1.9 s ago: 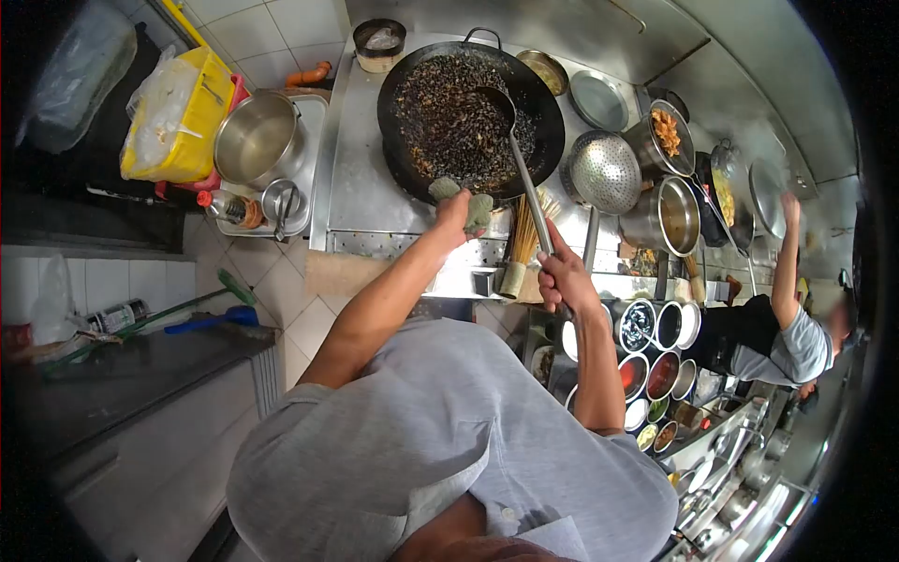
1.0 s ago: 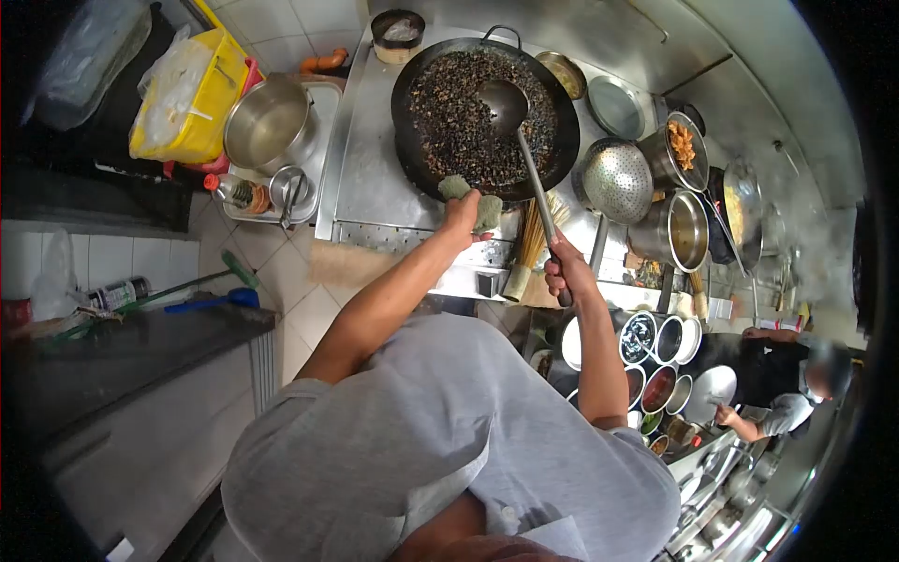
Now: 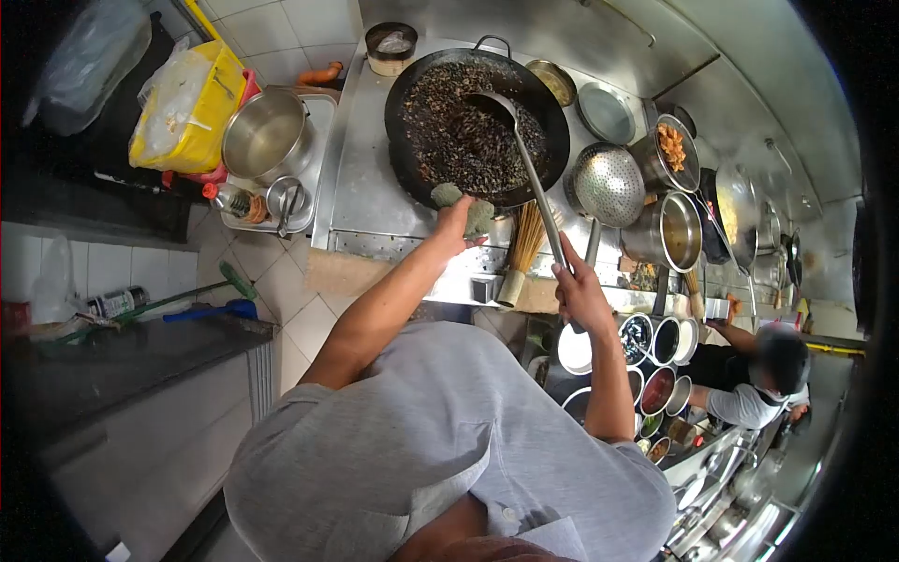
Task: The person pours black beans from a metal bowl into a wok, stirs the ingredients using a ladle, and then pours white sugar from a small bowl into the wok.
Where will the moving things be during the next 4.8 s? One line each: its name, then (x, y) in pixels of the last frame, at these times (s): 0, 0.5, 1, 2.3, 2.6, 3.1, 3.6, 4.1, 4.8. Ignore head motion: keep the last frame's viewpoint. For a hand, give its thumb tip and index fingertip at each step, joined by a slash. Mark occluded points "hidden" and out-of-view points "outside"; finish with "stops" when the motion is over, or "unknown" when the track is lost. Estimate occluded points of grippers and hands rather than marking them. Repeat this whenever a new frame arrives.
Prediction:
long metal ladle: (531, 171) (533, 199) (547, 141) (542, 214) (533, 188) (493, 127) (536, 169) (553, 236) (564, 178)
left hand: (469, 194)/(473, 203) (469, 198)/(473, 205) (466, 195)/(471, 200) (465, 196)/(468, 200) (464, 194)/(469, 201) (462, 193)/(469, 197) (449, 198)/(459, 207) (453, 190)/(465, 202) (466, 194)/(471, 199)
right hand: (555, 267)/(559, 237) (562, 283)/(558, 268) (565, 210)/(571, 189) (584, 310)/(587, 271) (565, 272)/(571, 239) (526, 185)/(528, 155) (627, 236)/(605, 208) (601, 344)/(605, 304) (574, 256)/(582, 228)

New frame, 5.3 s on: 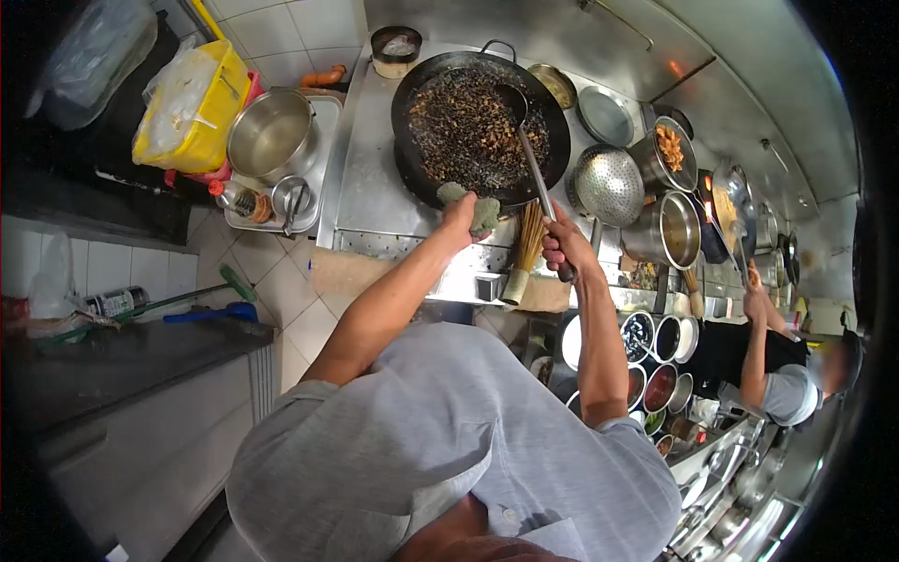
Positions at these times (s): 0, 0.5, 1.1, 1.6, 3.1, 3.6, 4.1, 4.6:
long metal ladle: (534, 164) (541, 176) (527, 160) (534, 140) (571, 170) (529, 188) (530, 185) (523, 165)
right hand: (546, 220)/(548, 199) (567, 276)/(573, 243) (549, 215)/(547, 200) (557, 194)/(559, 176) (575, 232)/(583, 203) (543, 250)/(543, 230) (565, 267)/(561, 248) (548, 228)/(545, 217)

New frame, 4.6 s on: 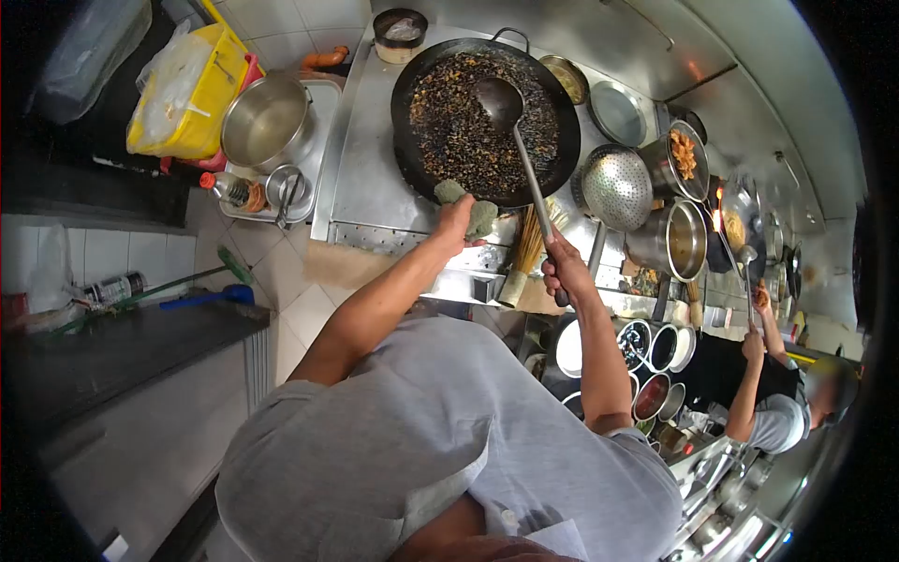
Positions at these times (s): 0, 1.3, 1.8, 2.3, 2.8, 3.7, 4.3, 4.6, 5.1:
long metal ladle: (528, 167) (554, 193) (533, 170) (532, 113) (549, 170) (537, 205) (540, 178) (541, 174) (523, 173)
left hand: (472, 195)/(474, 201) (471, 192)/(474, 201) (472, 196)/(475, 203) (473, 192)/(474, 197) (454, 197)/(463, 205) (468, 193)/(475, 200) stops
right hand: (550, 237)/(548, 223) (585, 304)/(585, 276) (558, 240)/(556, 225) (553, 168)/(558, 147) (614, 252)/(609, 217) (553, 300)/(564, 267) (542, 238)/(548, 214) (549, 267)/(559, 236) (555, 244)/(544, 234)

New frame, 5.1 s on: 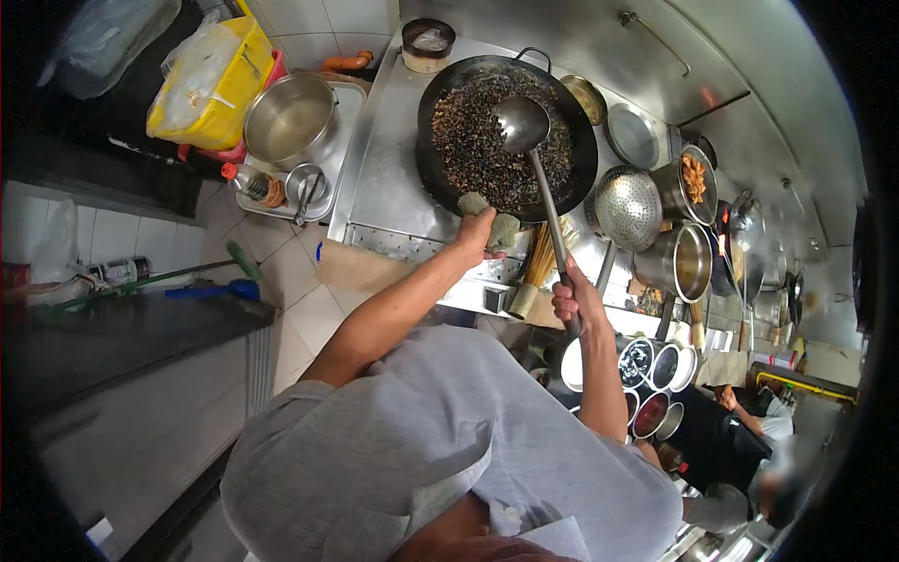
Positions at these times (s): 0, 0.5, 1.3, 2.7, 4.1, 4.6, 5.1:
long metal ladle: (544, 188) (526, 157) (559, 250) (549, 194) (557, 177) (565, 159) (581, 204)
green cloth: (496, 225) (490, 225) (454, 235) (495, 222) stops
left hand: (493, 205)/(493, 211) (485, 208)/(493, 216) (445, 215)/(464, 224) (493, 203)/(496, 211) stops
right hand: (571, 259)/(559, 249) (548, 230)/(554, 198) (598, 368)/(606, 328) (550, 251)/(554, 228) (567, 244)/(570, 224) (580, 212)/(582, 192) (597, 305)/(609, 267)

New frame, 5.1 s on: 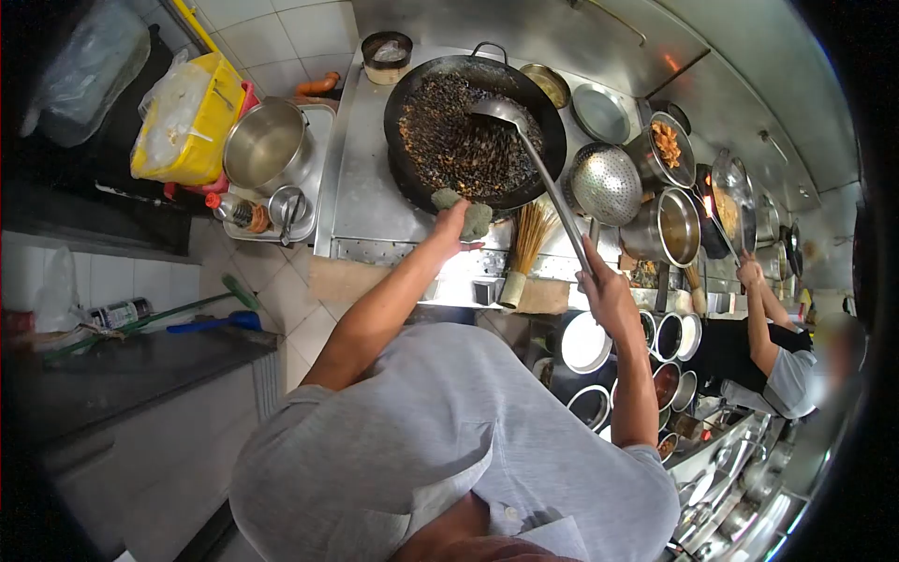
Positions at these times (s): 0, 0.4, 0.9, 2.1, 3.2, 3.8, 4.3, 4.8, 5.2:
long metal ladle: (548, 180) (557, 235) (529, 193) (518, 169) (481, 133) (552, 193) (507, 198) (507, 190) (511, 203)
green cloth: (469, 216) (470, 217) (469, 216) (472, 216) (470, 215) (467, 217) (467, 215) (458, 214) (397, 266)
left hand: (467, 198)/(470, 205) (466, 199)/(474, 205) (466, 198)/(472, 205) (468, 200)/(473, 206) (469, 198)/(474, 203) (463, 199)/(470, 206) (464, 200)/(472, 207) (456, 201)/(466, 207) (412, 264)/(406, 256)
right hand: (580, 277)/(587, 237) (611, 333)/(610, 288) (551, 279)/(556, 242) (542, 268)/(548, 238) (528, 194)/(524, 157) (613, 291)/(607, 250) (535, 292)/(538, 251) (525, 282)/(538, 246) (536, 293)/(567, 268)

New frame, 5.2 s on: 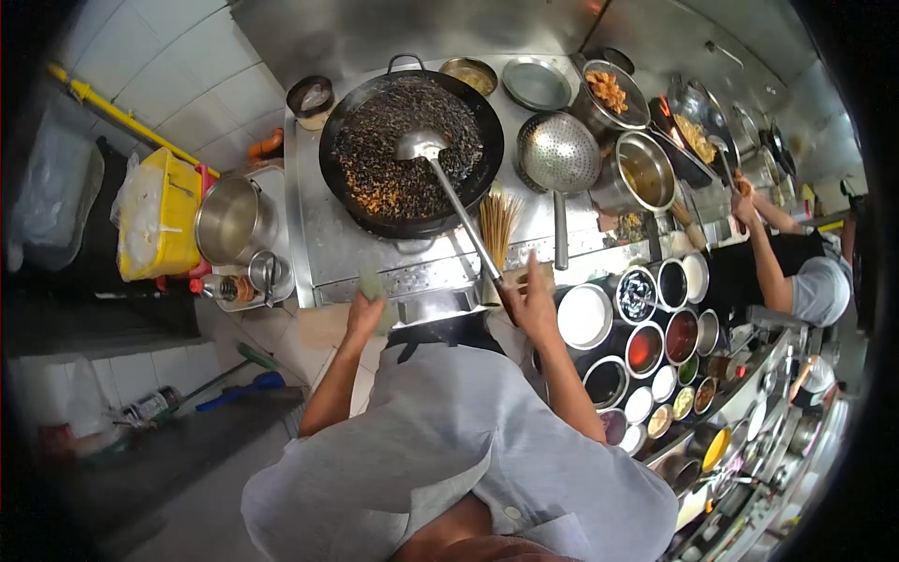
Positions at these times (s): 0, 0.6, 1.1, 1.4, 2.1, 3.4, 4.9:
long metal ladle: (455, 201) (455, 201) (455, 201) (455, 201) (455, 201) (455, 201) (498, 205)
small metal sugar bowl: hidden outside outside outside (613, 555) (504, 387) (382, 57)
left hand: (384, 292)/(380, 286) (380, 308)/(373, 290) (431, 334)/(424, 312) (560, 496)/(571, 489) (614, 550)/(611, 547) (465, 375)/(468, 366) (367, 63)/(365, 59)
right hand: (504, 288)/(529, 253) (528, 455)/(525, 450) outside outside outside (505, 487)/(504, 485) (479, 307)/(493, 278)

